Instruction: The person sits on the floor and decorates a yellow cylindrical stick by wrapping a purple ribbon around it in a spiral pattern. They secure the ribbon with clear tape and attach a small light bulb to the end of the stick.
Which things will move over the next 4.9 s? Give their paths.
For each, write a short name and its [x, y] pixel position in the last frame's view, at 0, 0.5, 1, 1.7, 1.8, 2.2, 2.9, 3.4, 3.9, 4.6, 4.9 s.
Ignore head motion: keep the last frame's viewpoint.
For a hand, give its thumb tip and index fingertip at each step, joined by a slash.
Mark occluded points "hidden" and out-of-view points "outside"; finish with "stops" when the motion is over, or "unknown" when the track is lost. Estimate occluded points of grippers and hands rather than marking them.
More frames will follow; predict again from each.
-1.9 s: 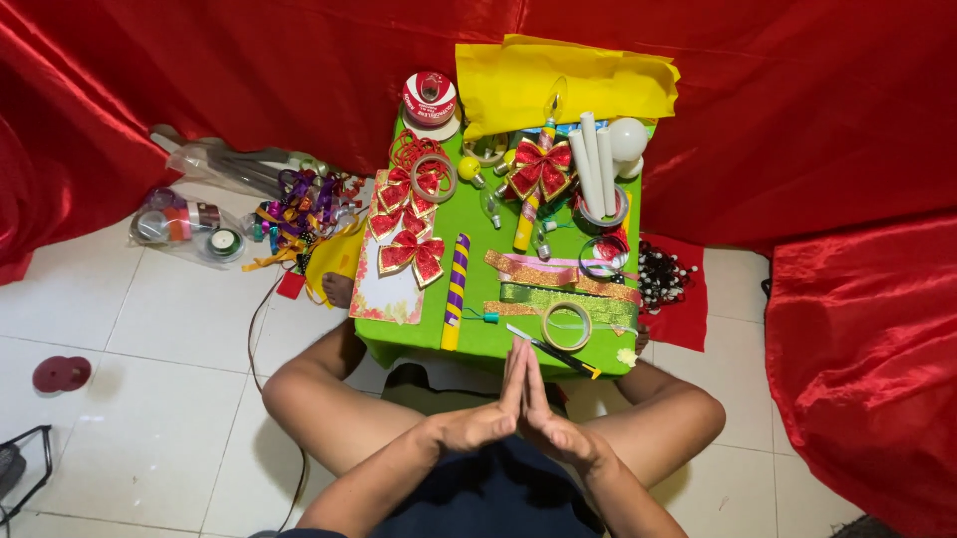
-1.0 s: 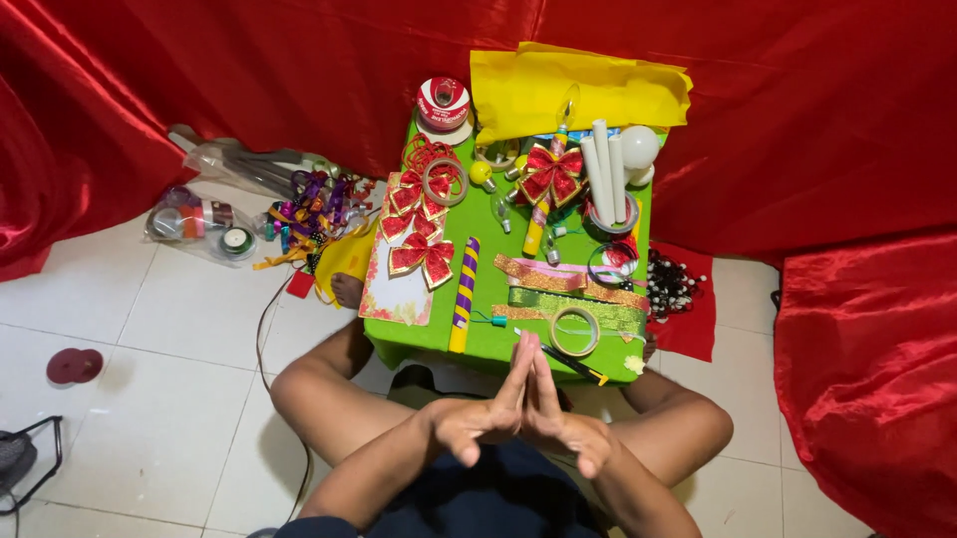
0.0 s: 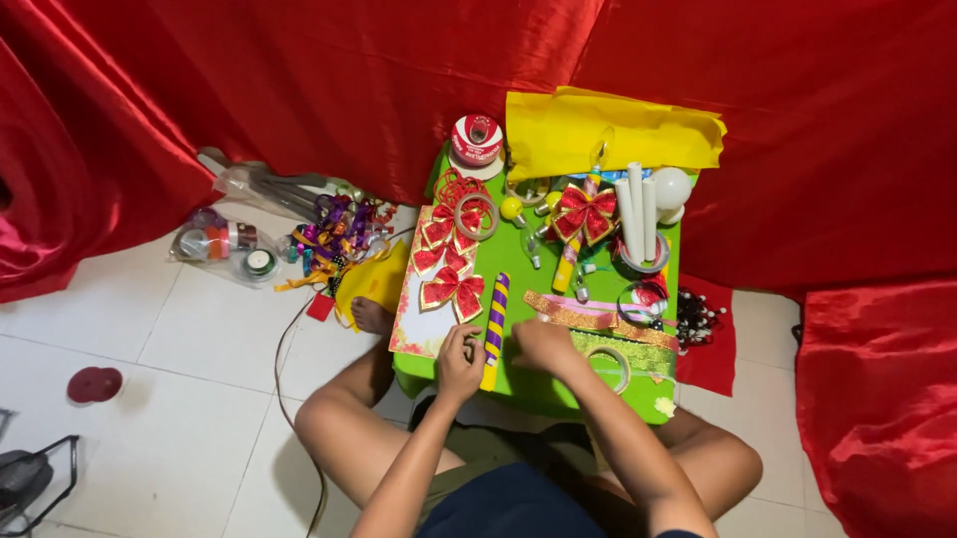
teal bulb socket with wire: [550, 369] [565, 375] [582, 381] [603, 391] [607, 383] [567, 367] [573, 368] [571, 371] stops
clear flame-shaped light bulb: [531, 245] [531, 245] [531, 245] [524, 241] [526, 252] [516, 345] [531, 354] [535, 357] stops
left hand: [477, 342]/[481, 334] [476, 338]/[484, 332] [523, 294]/[523, 282] [541, 245]/[514, 225] [542, 254]/[518, 232] [525, 347]/[506, 324] [537, 363]/[515, 334] [539, 365]/[526, 337] [547, 372]/[534, 344] [539, 361]/[524, 339] [547, 361]/[536, 334]
right hand: [518, 366]/[518, 347] [517, 367]/[521, 362] [593, 375]/[594, 379] [614, 394]/[610, 382] [615, 391]/[607, 375] [581, 376]/[571, 361] [570, 372]/[573, 361] [567, 379]/[572, 368] [578, 374]/[572, 392] [559, 381]/[563, 370] [566, 379]/[559, 384]

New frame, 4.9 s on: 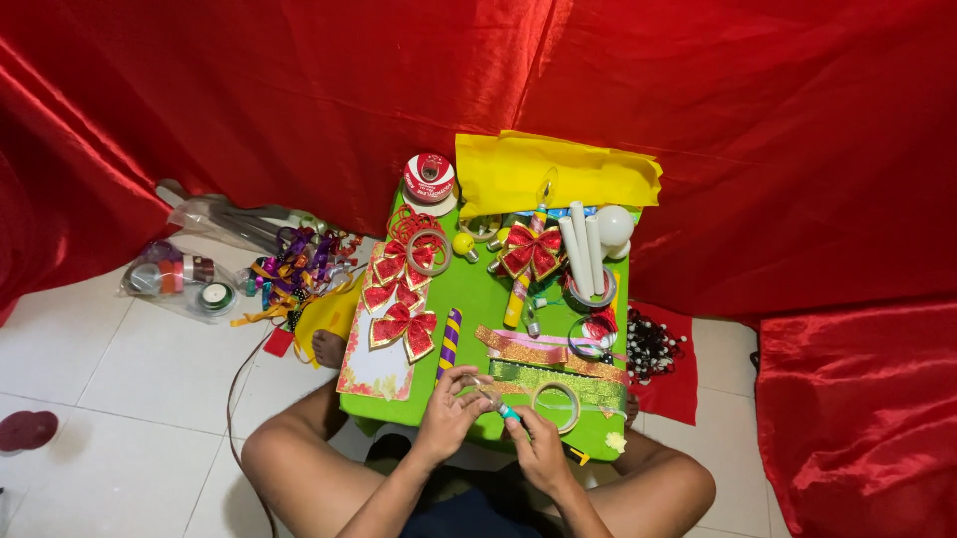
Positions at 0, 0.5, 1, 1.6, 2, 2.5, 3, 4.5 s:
yellow stick with purple spiral ribbon: [449, 347] [449, 347] [447, 360] [469, 382] [485, 412] [492, 416] [496, 432] [499, 433]
teal bulb socket with wire: [511, 417] [501, 433] [519, 428] [559, 397] [573, 412] stops
clear flame-shaped light bulb: [486, 398] [491, 414] [526, 406] [602, 396] [630, 427] [627, 424] [626, 420] [616, 421]
left hand: [488, 401]/[478, 373] [494, 418]/[496, 386] [459, 383]/[437, 358] [461, 403]/[465, 377] [464, 420]/[480, 401] [469, 426]/[487, 406] [473, 443]/[494, 424] [474, 446]/[494, 427]
right hand: [508, 420]/[502, 425] [499, 437]/[496, 405] [524, 423]/[523, 404] [571, 400]/[579, 387] [574, 424]/[600, 405] [563, 422]/[598, 400] [554, 430]/[604, 379] [557, 431]/[579, 383]

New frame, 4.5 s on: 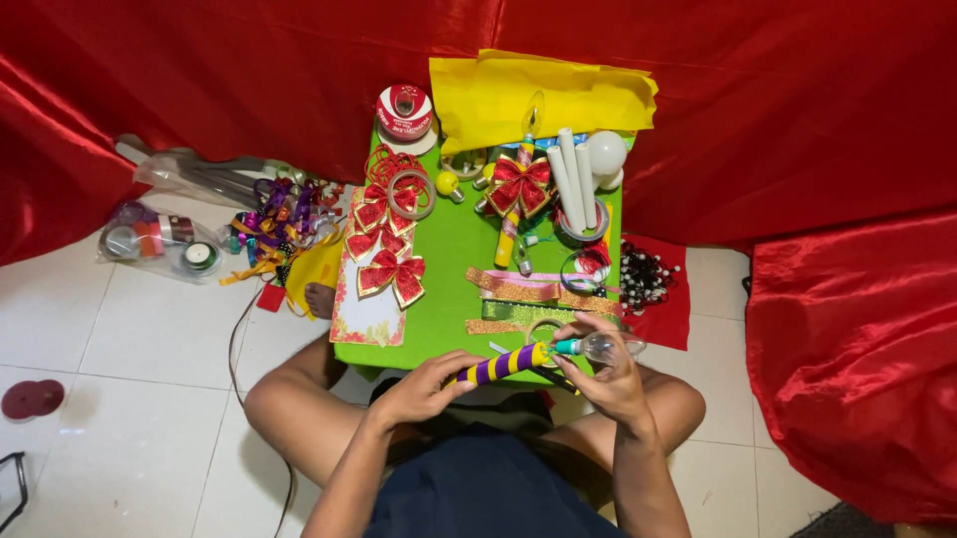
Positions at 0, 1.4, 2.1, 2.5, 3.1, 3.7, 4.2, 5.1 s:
yellow stick with purple spiral ribbon: [493, 368] [491, 354] [486, 354] [491, 361] [484, 360] [410, 318] [421, 315] [425, 314]
teal bulb socket with wire: [567, 347] [567, 359] [559, 368] [561, 374] [598, 364] [464, 331] [477, 328] [477, 328]
clear flame-shaped light bulb: [610, 348] [622, 357] [620, 374] [629, 372] [671, 372] [459, 308] [486, 302] [486, 302]
black and yellow craft knife: [546, 374] [546, 374] [546, 374] [546, 374] [546, 374] [546, 374] [533, 352] [565, 345]
left hand: [470, 382]/[490, 363] [466, 363]/[480, 343] [459, 354]/[469, 338] [469, 359]/[482, 339] [469, 355]/[482, 338] [411, 338]/[415, 318] [420, 333]/[424, 314] [430, 332]/[432, 315]
right hand: [552, 362]/[573, 315] [543, 370]/[575, 338] [538, 389]/[561, 354] [537, 398]/[552, 360] [557, 371]/[577, 357] [462, 350]/[463, 333] [532, 369]/[526, 366] [563, 325]/[552, 314]

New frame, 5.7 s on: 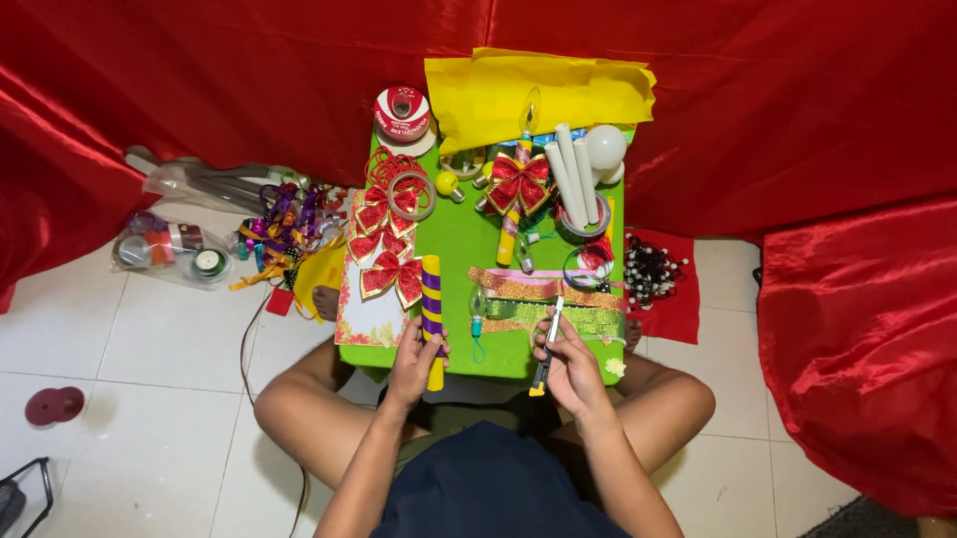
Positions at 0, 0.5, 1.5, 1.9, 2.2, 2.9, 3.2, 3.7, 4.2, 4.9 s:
yellow stick with purple spiral ribbon: [432, 321] [436, 323] [475, 350] [476, 352] [481, 355] [492, 364] [494, 364] [450, 364] [430, 323] [427, 328]
black and yellow craft knife: [549, 344] [549, 340] [564, 349] [576, 374] [561, 373] [550, 375] [556, 375] [565, 330] [576, 335] [564, 340]
left hand: [436, 338]/[437, 320] [439, 340]/[440, 320] [458, 357]/[472, 336] [455, 362]/[471, 340] [458, 365]/[474, 343] [469, 371]/[484, 349] [470, 370]/[486, 349] [444, 351]/[459, 341] [447, 349]/[448, 330] [433, 341]/[435, 329]
right hand: [547, 345]/[549, 309] [546, 346]/[551, 306] [569, 368]/[581, 324] [586, 385]/[599, 381] [568, 384]/[567, 377] [545, 386]/[548, 382] [554, 388]/[560, 384] [565, 344]/[577, 330] [578, 341]/[577, 328] [504, 346]/[501, 338]

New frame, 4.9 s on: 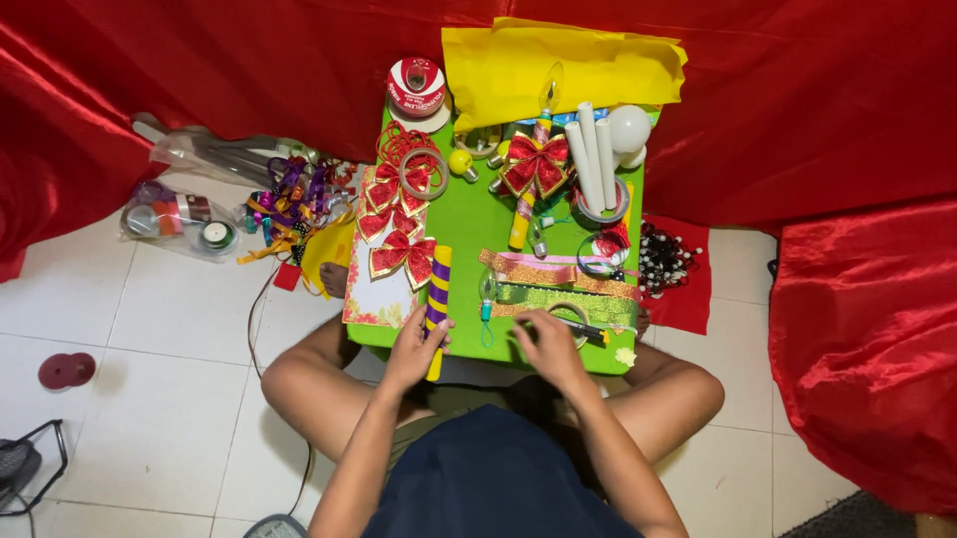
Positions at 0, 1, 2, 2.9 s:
yellow stick with purple spiral ribbon: [438, 311] [467, 335] [480, 343] [486, 345]
teal bulb socket with wire: [486, 312] [548, 293] [539, 292] [529, 304]
clear flame-shaped light bulb: [489, 287] [572, 269] [567, 271] [554, 285]
left hand: [444, 324]/[446, 312] [467, 357]/[475, 339] [473, 366]/[485, 348] [480, 368]/[493, 347]
right hand: [515, 331]/[512, 323] [555, 299]/[550, 275] [538, 301]/[546, 284] [535, 307]/[537, 297]

